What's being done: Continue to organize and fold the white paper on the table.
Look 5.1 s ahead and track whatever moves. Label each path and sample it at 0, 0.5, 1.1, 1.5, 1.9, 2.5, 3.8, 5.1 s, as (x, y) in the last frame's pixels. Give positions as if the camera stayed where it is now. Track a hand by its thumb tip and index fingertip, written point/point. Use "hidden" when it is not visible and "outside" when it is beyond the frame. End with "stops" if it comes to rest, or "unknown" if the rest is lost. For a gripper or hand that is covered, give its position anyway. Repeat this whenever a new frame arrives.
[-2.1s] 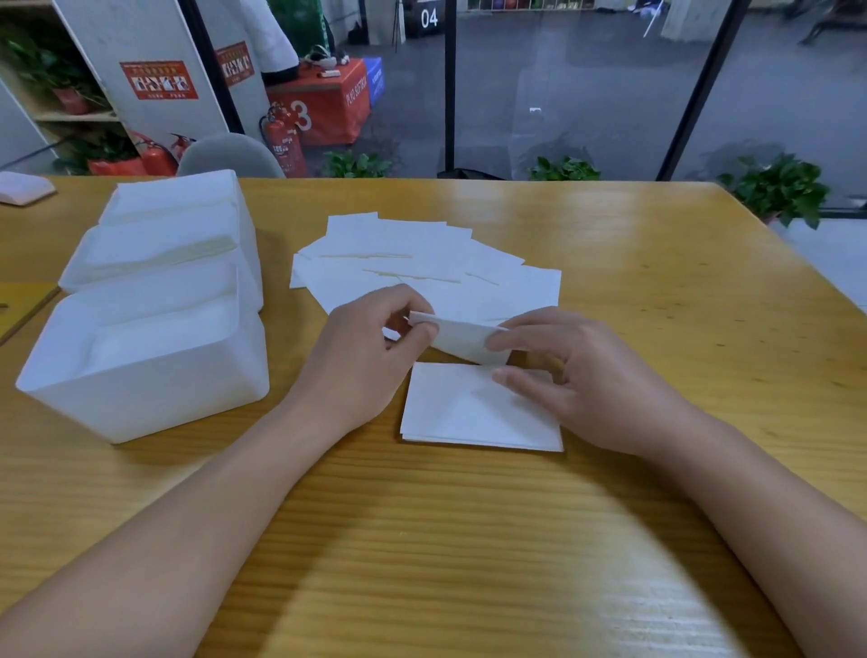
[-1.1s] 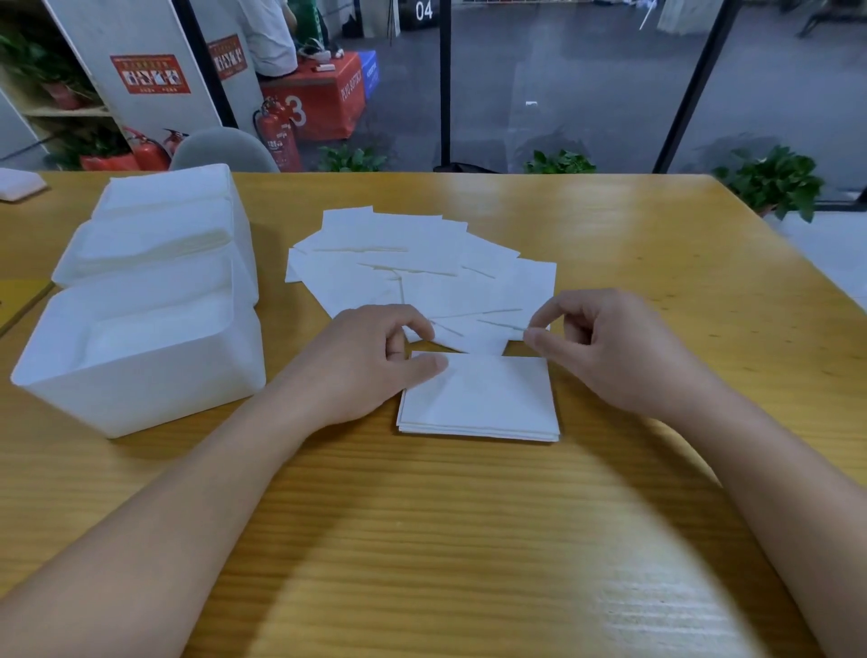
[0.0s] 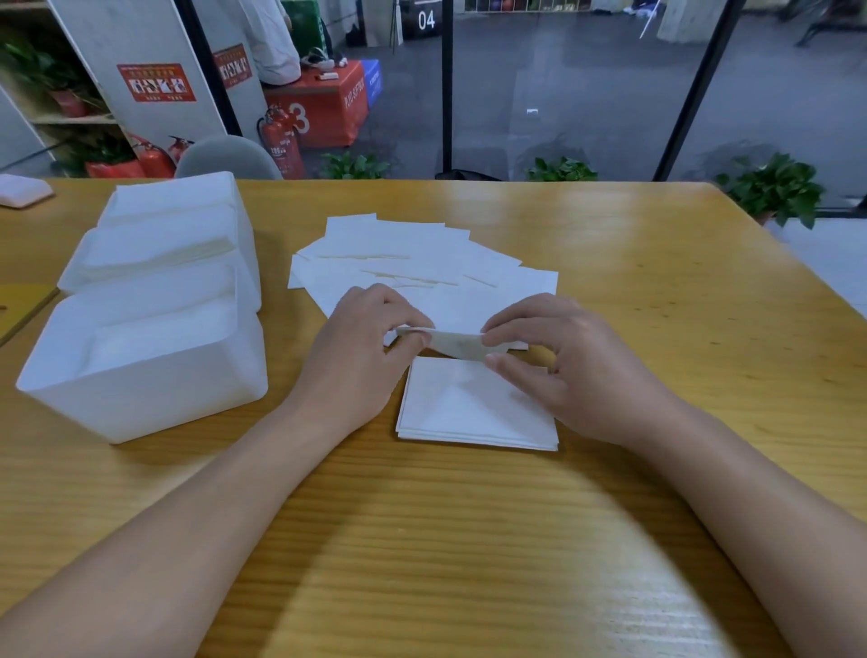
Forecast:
white tissue sheet: (458, 342) (472, 326) (478, 399) (477, 401) (468, 403) (468, 403) (468, 403) hidden
white tissue sheet: hidden hidden hidden hidden (453, 334) (454, 340) (477, 333) (471, 401)
left hand: (426, 331)/(434, 330) (422, 300)/(431, 311) (433, 350)/(438, 323) (439, 351)/(445, 347) (441, 351)/(452, 350) (441, 349)/(450, 354) (444, 341)/(446, 345) (443, 353)/(451, 352)
right hand: (492, 355)/(487, 345) (526, 323)/(520, 321) (516, 373)/(530, 378) (497, 370)/(497, 344) (467, 373)/(464, 343) (462, 382)/(460, 340) (515, 323)/(522, 324) (510, 366)/(503, 341)

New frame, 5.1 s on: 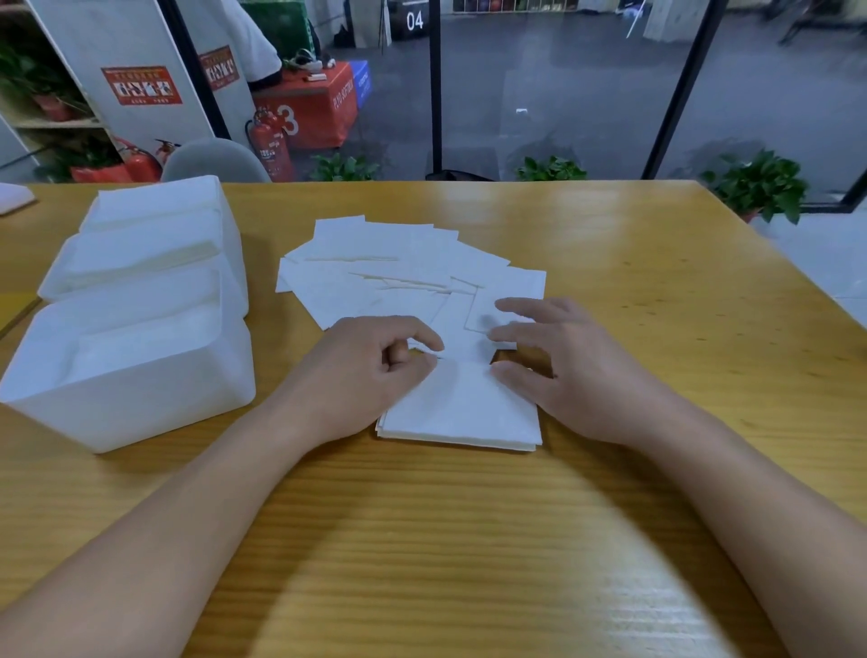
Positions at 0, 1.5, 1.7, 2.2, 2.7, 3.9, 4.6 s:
white tissue sheet: (507, 297) (463, 343) (465, 338) (461, 398) (459, 406) (459, 406) hidden
white tissue sheet: hidden hidden hidden (470, 324) (470, 324) (440, 345) (470, 356)
left hand: (431, 355)/(439, 354) (452, 349)/(449, 325) (431, 323)/(435, 327) (428, 346)/(433, 320) (422, 350)/(426, 362) (419, 328)/(427, 300) (421, 318)/(426, 321)
right hand: (498, 367)/(491, 341) (500, 337)/(498, 336) (506, 322)/(505, 331) (511, 373)/(504, 347) (505, 364)/(502, 366) (485, 373)/(473, 363) (523, 316)/(518, 318)

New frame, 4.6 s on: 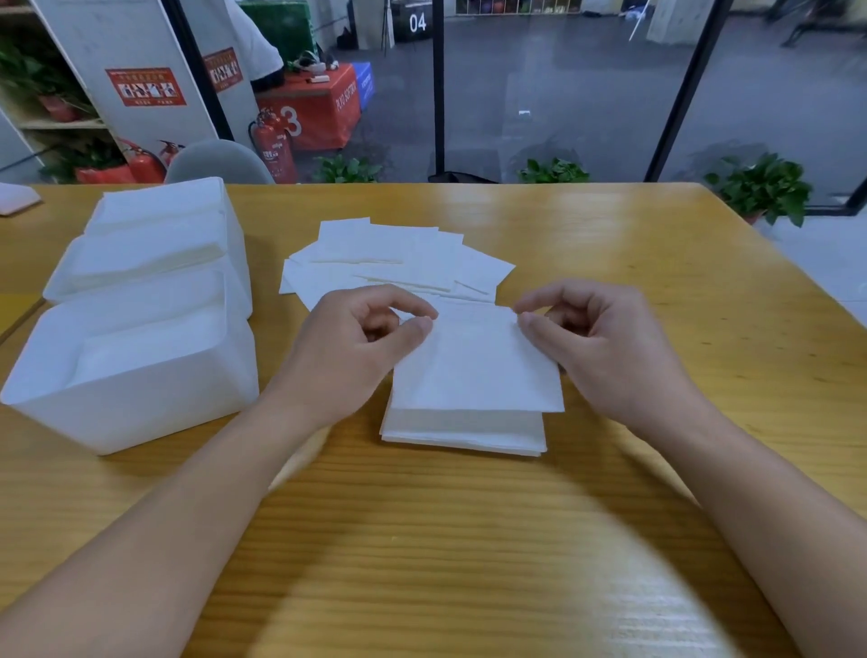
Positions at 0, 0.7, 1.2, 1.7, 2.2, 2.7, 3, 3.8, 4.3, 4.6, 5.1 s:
white tissue sheet: (475, 360) (464, 410) (464, 410) (464, 410) (464, 410) hidden hidden hidden hidden hidden hidden
white tissue sheet: hidden (457, 326) (446, 337) (467, 334) (479, 352) (466, 407) (467, 411) (467, 411) (467, 411) (467, 411) hidden
white tissue sheet: hidden hidden (467, 334) (467, 334) (467, 334) (467, 334) (467, 334) (460, 327) (462, 332) (472, 354) (466, 403)
left hand: (425, 322)/(431, 324) (424, 349)/(426, 356) (426, 349)/(429, 301) (412, 316)/(421, 328) (428, 312)/(433, 318) (421, 367)/(437, 339) (423, 346)/(423, 347) (416, 322)/(410, 285) (430, 306)/(429, 320) (437, 320)/(442, 329) (434, 367)/(443, 334)
right hand: (528, 319)/(523, 321) (485, 391)/(476, 360) (498, 365)/(493, 357) (511, 347)/(502, 323) (532, 303)/(524, 305) (506, 376)/(503, 362) (501, 358)/(498, 342) (491, 343)/(487, 308) (508, 322)/(525, 281) (508, 326)/(510, 308) (510, 375)/(513, 372)

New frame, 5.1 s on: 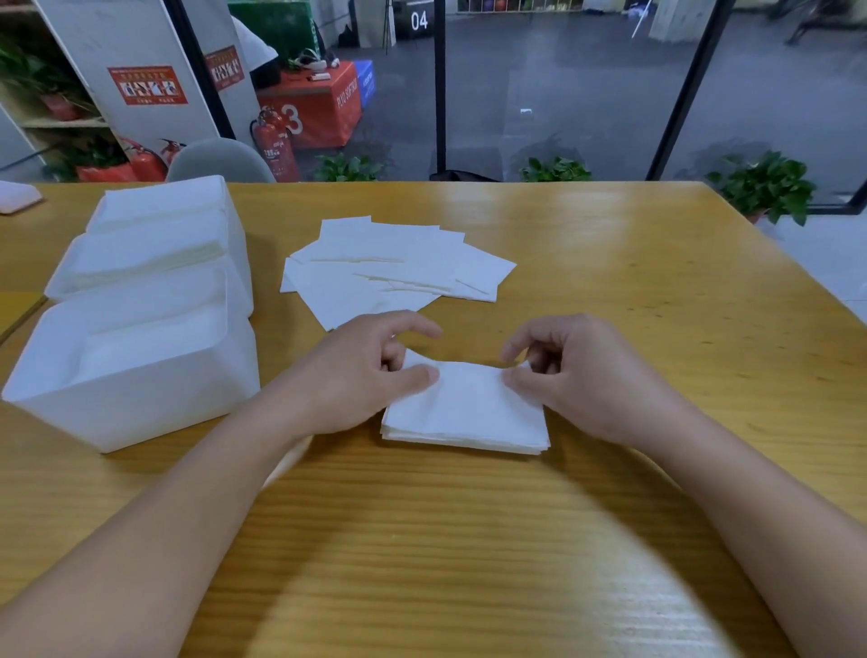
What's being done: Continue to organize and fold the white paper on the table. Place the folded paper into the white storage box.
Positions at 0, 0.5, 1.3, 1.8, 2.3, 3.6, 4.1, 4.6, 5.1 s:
stack of white tissues: (466, 407) (467, 405) (465, 343) (463, 366) (462, 366) (447, 378) (372, 380) (158, 308) (172, 321)
left hand: (434, 366)/(444, 333) (455, 407)/(452, 358) (432, 354)/(418, 309) (425, 375)/(399, 286) (424, 371)/(397, 288) (408, 389)/(387, 310) (306, 382)/(272, 295) (22, 314)/outside (33, 327)/(61, 314)
right hand: (510, 374)/(513, 371) (484, 415)/(486, 381) (482, 347)/(490, 308) (473, 363)/(492, 310) (461, 365)/(492, 299) (473, 382)/(479, 363) (404, 371)/(404, 357) (184, 272)/(205, 264) (168, 283)/(170, 280)

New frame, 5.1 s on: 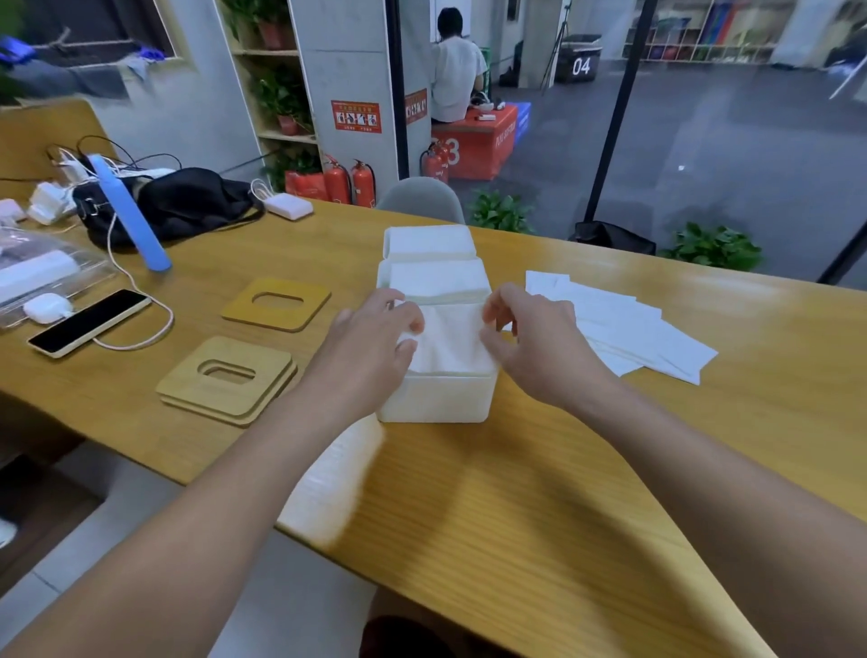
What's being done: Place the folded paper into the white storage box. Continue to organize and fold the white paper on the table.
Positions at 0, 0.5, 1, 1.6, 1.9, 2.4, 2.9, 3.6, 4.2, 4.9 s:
stack of white tissues: (444, 339) (439, 350) (404, 351) stops
white tissue sheet: hidden hidden hidden hidden (638, 338) (629, 339) (669, 342) (677, 468) (680, 456) (680, 456)
white tissue sheet: hidden hidden hidden hidden hidden hidden hidden (685, 359) (673, 361) (707, 363)
loose pile of white tissues: (618, 326) (618, 326) (618, 326) (676, 354) (706, 361) (815, 350) stops
left hand: (405, 335)/(416, 328) (416, 337)/(419, 338) (513, 328)/(519, 331) (628, 405)/(628, 380) (633, 388)/(630, 385) (621, 335)/(608, 313) (653, 335)/(662, 314) (652, 406)/(652, 402) (649, 348)/(643, 326) (673, 339)/(666, 349)
right hand: (488, 323)/(490, 322) (464, 348)/(467, 334) (547, 339)/(548, 326) (640, 428)/(643, 413) (674, 411)/(666, 385) (669, 412)/(664, 380) (691, 394)/(708, 361) (713, 450)/(710, 440) (705, 432)/(700, 426) (751, 396)/(770, 369)

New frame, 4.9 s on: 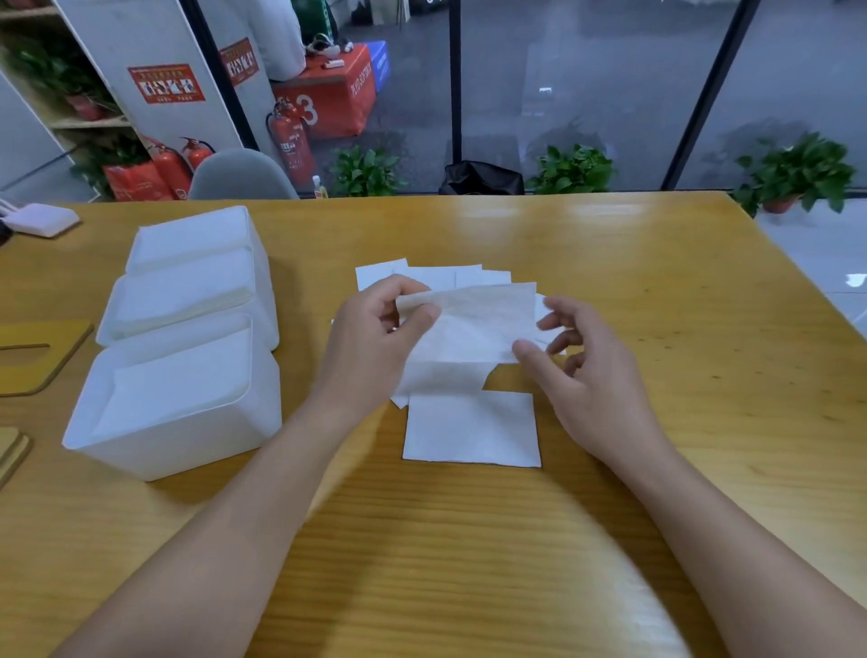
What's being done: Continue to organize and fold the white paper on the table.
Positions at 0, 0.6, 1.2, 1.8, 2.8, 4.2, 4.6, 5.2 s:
white tissue sheet: (469, 323) (469, 427) (470, 428) (449, 419) (458, 446) hidden hidden hidden
white tissue sheet: hidden (514, 311) (514, 311) (521, 311) (489, 350) (459, 465) stops
white tissue sheet: hidden hidden hidden hidden hidden (494, 342) (494, 342) (457, 360)
loose pile of white tissues: (440, 339) (440, 339) (440, 339) (437, 306) (426, 321) (426, 321) (428, 312) (426, 310)
left hand: (435, 303)/(432, 316) (432, 392)/(438, 381) (430, 377)/(436, 363) (424, 355)/(423, 336) (443, 383)/(432, 373) (429, 392)/(418, 412) (420, 386)/(416, 358) (426, 366)/(439, 370)
right hand: (522, 345)/(542, 309) (514, 397)/(517, 391) (522, 384)/(518, 369) (504, 374)/(512, 338) (519, 365)/(509, 354) (485, 448)/(489, 438) (478, 433)/(483, 415) (480, 407)/(472, 380)

